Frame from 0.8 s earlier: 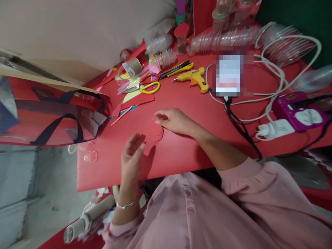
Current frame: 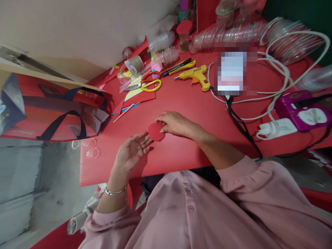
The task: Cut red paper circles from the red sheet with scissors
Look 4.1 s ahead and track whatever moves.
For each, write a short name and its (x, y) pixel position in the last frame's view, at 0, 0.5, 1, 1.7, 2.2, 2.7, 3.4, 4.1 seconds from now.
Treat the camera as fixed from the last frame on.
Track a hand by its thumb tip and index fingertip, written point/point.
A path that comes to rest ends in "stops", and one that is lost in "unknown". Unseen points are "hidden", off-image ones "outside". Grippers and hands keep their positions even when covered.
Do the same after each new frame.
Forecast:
stack of red paper circles: (156, 131) (156, 132) (164, 134) (169, 133) (169, 133) (166, 129) (169, 108) (168, 106)
left hand: (138, 136)/(146, 133) (150, 138)/(148, 130) (166, 143)/(156, 129) (160, 132)/(154, 128) (154, 127)/(155, 125) (154, 128)/(156, 131) (163, 108)/(168, 105) (146, 101)/(159, 96)
right hand: (161, 131)/(158, 125) (161, 134)/(160, 129) (169, 133)/(169, 132) (172, 137)/(174, 131) (171, 139)/(175, 130) (170, 133)/(173, 128) (177, 111)/(175, 105) (169, 109)/(170, 106)

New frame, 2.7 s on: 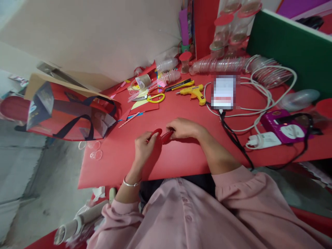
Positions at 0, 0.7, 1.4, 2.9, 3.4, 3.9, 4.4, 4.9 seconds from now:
stack of red paper circles: (167, 136) (170, 118) (169, 116) (165, 112) (167, 113) (166, 116) (163, 115) (162, 115)
left hand: (156, 134)/(158, 137) (165, 117)/(170, 115) (151, 110)/(162, 107) (156, 115)/(159, 114) (155, 117)/(157, 116) (151, 115)/(160, 109) (151, 114)/(159, 109) (160, 116)/(159, 125)
right hand: (170, 140)/(172, 135) (177, 120)/(176, 115) (170, 118)/(171, 116) (167, 114)/(168, 112) (169, 115)/(169, 112) (167, 120)/(166, 116) (163, 117)/(162, 114) (162, 111)/(168, 116)

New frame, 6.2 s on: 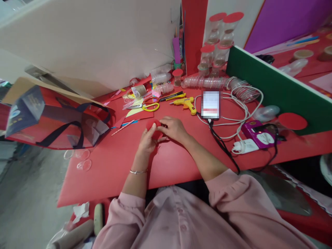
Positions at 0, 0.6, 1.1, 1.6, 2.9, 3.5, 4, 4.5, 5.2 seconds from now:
stack of red paper circles: (154, 126) (127, 150) (183, 135) (205, 146) (218, 133) (204, 143) (236, 143) (241, 154) (207, 161)
left hand: (155, 123)/(158, 123) (127, 142)/(129, 140) (140, 161)/(123, 151) (226, 235)/(230, 193) (154, 139)/(141, 130) (237, 216)/(238, 194) (196, 176)/(235, 198) (159, 199)/(178, 205) (208, 190)/(196, 159)
right hand: (156, 127)/(158, 127) (147, 134)/(145, 130) (185, 133)/(185, 132) (215, 141)/(210, 134) (226, 132)/(222, 126) (207, 140)/(204, 135) (226, 147)/(224, 141) (234, 154)/(231, 147) (212, 164)/(205, 157)

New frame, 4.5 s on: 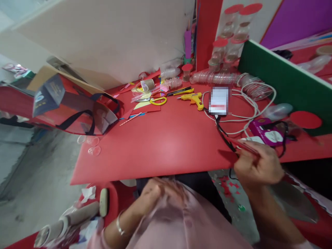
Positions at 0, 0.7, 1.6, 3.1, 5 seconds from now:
stack of red paper circles: (245, 147) (210, 151) (196, 139) (160, 135) (160, 135)
left hand: (162, 182)/(180, 190) (209, 181)/(200, 152) (189, 136)/(176, 119) (219, 178)/(229, 192) (258, 213)/(262, 214)
right hand: (238, 147)/(236, 140) (215, 153)/(209, 146) (203, 141)/(197, 135) (211, 198)/(205, 182) (209, 194)/(197, 178)

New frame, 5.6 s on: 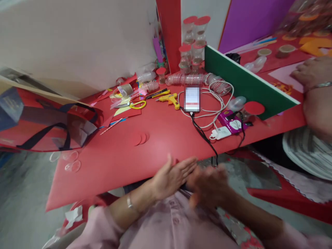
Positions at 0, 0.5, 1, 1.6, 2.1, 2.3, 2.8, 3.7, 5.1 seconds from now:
stack of red paper circles: (141, 138) (141, 138) (141, 138) (144, 137) (142, 134) (139, 129) (139, 126) stops
left hand: (170, 157)/(201, 163) (150, 157)/(182, 170) (133, 156)/(137, 153) (150, 143)/(142, 134) (148, 138)/(138, 132) (129, 133)/(129, 128) (124, 136)/(134, 124) (126, 137)/(134, 125) (126, 138)/(133, 126)
right hand: (205, 166)/(201, 164) (188, 169)/(185, 157) (167, 129)/(162, 126) (142, 126)/(141, 123) (144, 133)/(137, 128) (144, 127)/(138, 123) (144, 128)/(137, 123) (145, 128)/(141, 125) (144, 125)/(138, 122)

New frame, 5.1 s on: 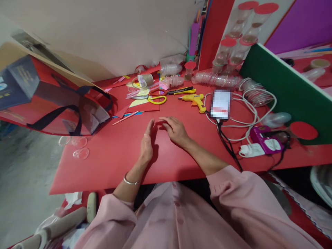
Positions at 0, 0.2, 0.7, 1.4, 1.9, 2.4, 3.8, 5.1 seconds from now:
stack of red paper circles: (161, 123) (163, 123) (166, 121) (187, 103) (177, 110) (172, 116) (168, 118) (165, 115)
left hand: (144, 135)/(151, 121) (144, 134)/(153, 121) (142, 134)/(151, 121) (152, 133)/(136, 122) (232, 227)/(238, 234) (176, 171)/(159, 145) (168, 122)/(166, 112) (169, 120)/(160, 110)
right hand: (165, 123)/(158, 118) (164, 124)/(160, 117) (165, 122)/(162, 116) (187, 104)/(188, 98) (175, 111)/(173, 105) (173, 117)/(170, 111) (169, 118)/(165, 114) (170, 119)/(170, 118)

